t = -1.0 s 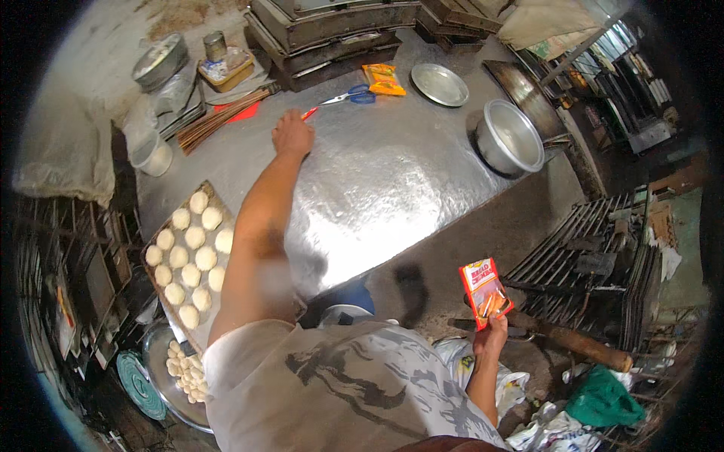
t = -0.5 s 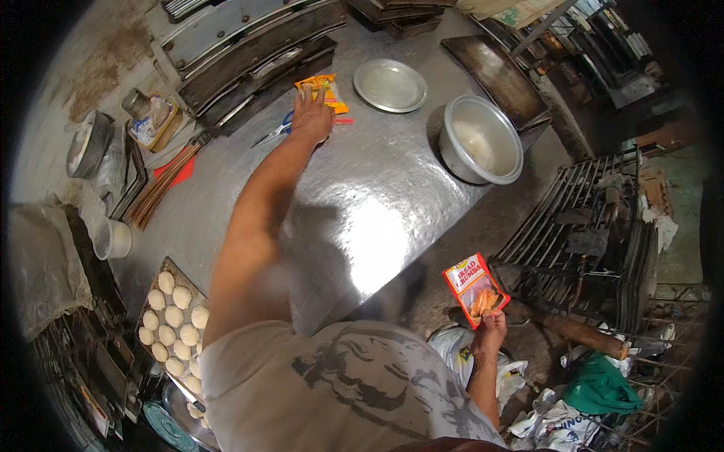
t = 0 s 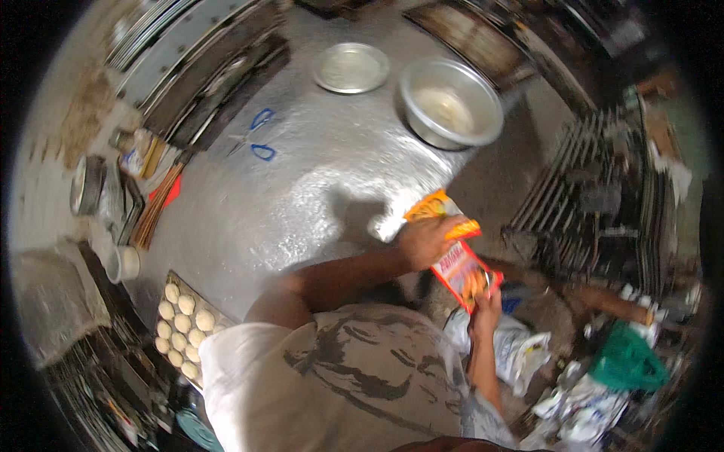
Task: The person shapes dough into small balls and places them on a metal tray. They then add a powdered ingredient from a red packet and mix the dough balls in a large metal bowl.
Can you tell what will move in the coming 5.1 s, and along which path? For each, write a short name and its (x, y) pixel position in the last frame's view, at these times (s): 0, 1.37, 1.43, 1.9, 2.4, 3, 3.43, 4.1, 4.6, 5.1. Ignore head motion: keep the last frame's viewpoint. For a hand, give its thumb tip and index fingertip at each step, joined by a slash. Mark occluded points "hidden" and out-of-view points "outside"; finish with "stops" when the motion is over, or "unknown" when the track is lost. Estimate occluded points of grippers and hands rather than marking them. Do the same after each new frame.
red bread crumbs packet: (465, 275) (529, 354) (527, 353) hidden hidden hidden hidden hidden hidden hidden
yellow-orange packet: (442, 215) (524, 345) (522, 342) hidden hidden hidden hidden hidden hidden hidden
left hand: (450, 243)/(454, 223) (450, 258)/(444, 255) (451, 257)/(444, 253) (470, 275)/(459, 260) (426, 287)/(414, 268) (360, 365)/(344, 357) (344, 420)/(339, 418) outside/(301, 450) (268, 440)/(276, 429) (260, 445)/(269, 435)
right hand: (479, 291)/(486, 277) (527, 334)/(525, 334) (525, 334)/(522, 334) (519, 329)/(516, 330) (536, 333)/(533, 335) (519, 302)/(519, 300) (345, 378)/(337, 370) outside (266, 420)/(281, 419) (230, 401)/(241, 394)

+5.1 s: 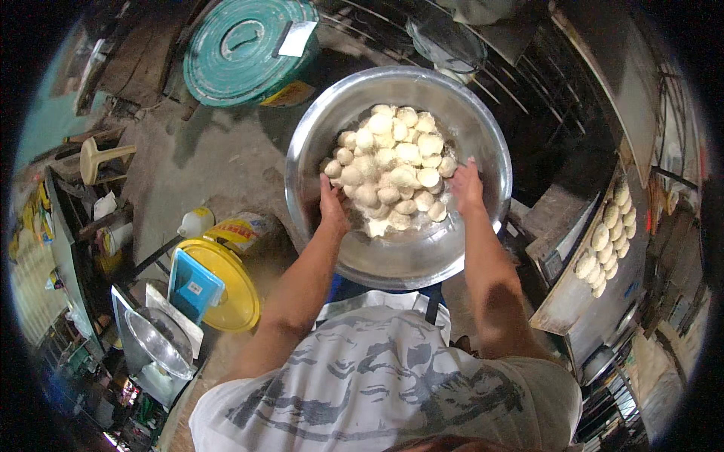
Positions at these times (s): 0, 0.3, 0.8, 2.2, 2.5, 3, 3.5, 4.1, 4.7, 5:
pile of small dough balls: (390, 168) (389, 155) (389, 155) (386, 168) (399, 172) (404, 171) (396, 176) (399, 182) (396, 171) (398, 167)
left hand: (321, 175)/(338, 184) (375, 158)/(375, 158) (338, 121)/(354, 123) (366, 146)/(385, 156) (373, 144)/(365, 131) (403, 166)/(403, 158) (338, 175)/(359, 178) (372, 121)/(366, 136) (338, 154)/(331, 164) (375, 182)/(374, 186)
right hand: (466, 156)/(454, 162) (413, 155)/(397, 166) (434, 113)/(409, 116) (411, 152)/(389, 164) (441, 175)/(440, 163) (430, 149)/(403, 152) (389, 115)/(385, 132) (452, 197)/(431, 197) (451, 184)/(448, 183) (398, 182)/(391, 189)

